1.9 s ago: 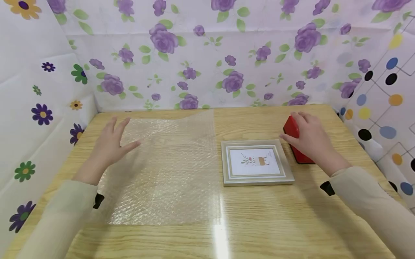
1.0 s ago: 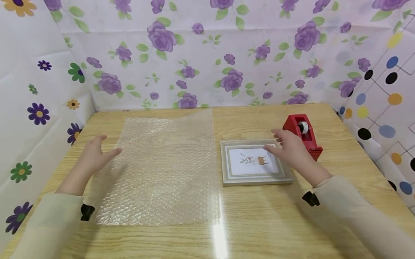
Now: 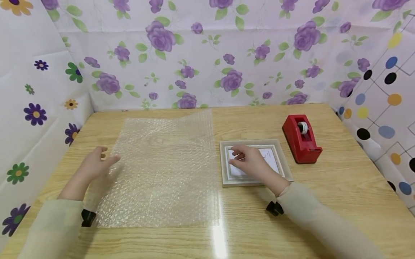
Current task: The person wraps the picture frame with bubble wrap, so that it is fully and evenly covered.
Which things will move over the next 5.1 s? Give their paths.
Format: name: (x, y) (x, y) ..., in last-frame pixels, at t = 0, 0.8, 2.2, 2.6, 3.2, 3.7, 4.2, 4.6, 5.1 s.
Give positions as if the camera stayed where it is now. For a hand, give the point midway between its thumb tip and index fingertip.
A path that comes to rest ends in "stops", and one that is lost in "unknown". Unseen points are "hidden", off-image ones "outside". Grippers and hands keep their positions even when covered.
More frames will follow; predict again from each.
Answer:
clear bubble wrap sheet: (165, 166) (164, 165) (171, 170) (171, 171) (172, 172) (175, 169) stops
left hand: (113, 151) (108, 157) (120, 151) (118, 153) (121, 150) (114, 155) (101, 165) (100, 170) (101, 158)
right hand: (228, 155) (213, 171) (227, 140) (224, 137) (222, 142) (228, 144) (233, 147) (234, 154) (235, 164)

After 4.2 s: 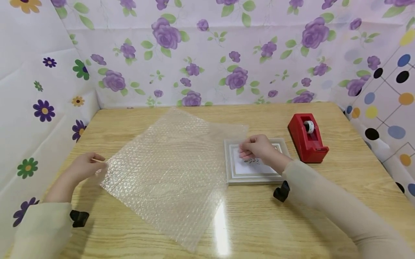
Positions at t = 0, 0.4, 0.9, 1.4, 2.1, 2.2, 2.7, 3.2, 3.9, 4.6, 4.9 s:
left hand: (107, 162) (106, 167) (108, 154) stops
right hand: (238, 146) (239, 152) (239, 163) (241, 162) (261, 154) (266, 154) (279, 155) (281, 159) (284, 160) (284, 156) (283, 154)

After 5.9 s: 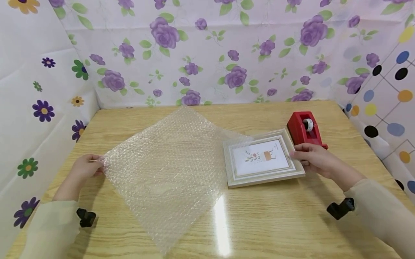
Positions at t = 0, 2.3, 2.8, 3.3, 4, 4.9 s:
clear bubble wrap sheet: (176, 165) (186, 164) (197, 165) (208, 164) (217, 165) (222, 163)
picture frame with deer print: (262, 157) hidden hidden (263, 120) (238, 126) (223, 143)
left hand: (103, 161) (116, 156) (125, 155) (134, 156) (144, 158) (150, 159)

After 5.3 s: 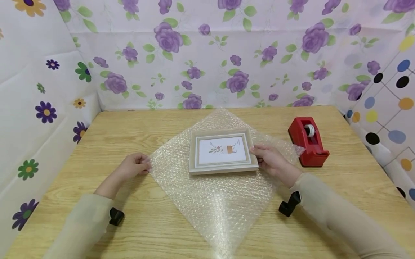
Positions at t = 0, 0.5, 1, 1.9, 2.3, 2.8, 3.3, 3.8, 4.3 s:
left hand: (151, 163) (151, 163) (151, 163) (149, 160) (156, 155) (179, 190) (183, 199) (181, 200) (178, 190)
right hand: (246, 147) (245, 148) (245, 150) (248, 152) (247, 165) (251, 191) (250, 198) (252, 197) (254, 186)

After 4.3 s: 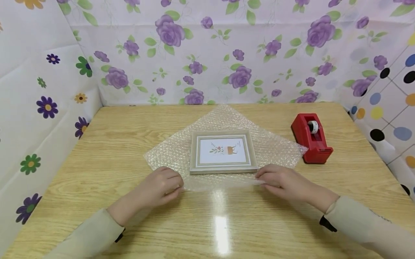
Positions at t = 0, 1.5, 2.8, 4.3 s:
left hand: (180, 187) (181, 153) (209, 167) (210, 175)
right hand: (256, 183) (250, 152) (243, 155) (234, 143)

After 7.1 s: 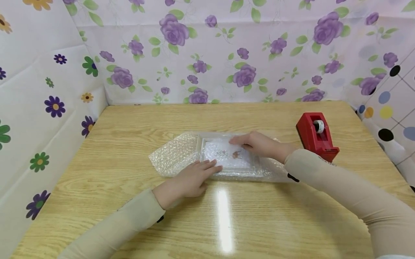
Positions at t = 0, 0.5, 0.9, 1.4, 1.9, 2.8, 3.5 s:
left hand: (212, 175) (213, 175) (214, 175) (214, 176) (188, 153) (163, 160) (182, 168)
right hand: (232, 143) (231, 149) (231, 155) (229, 165) unknown

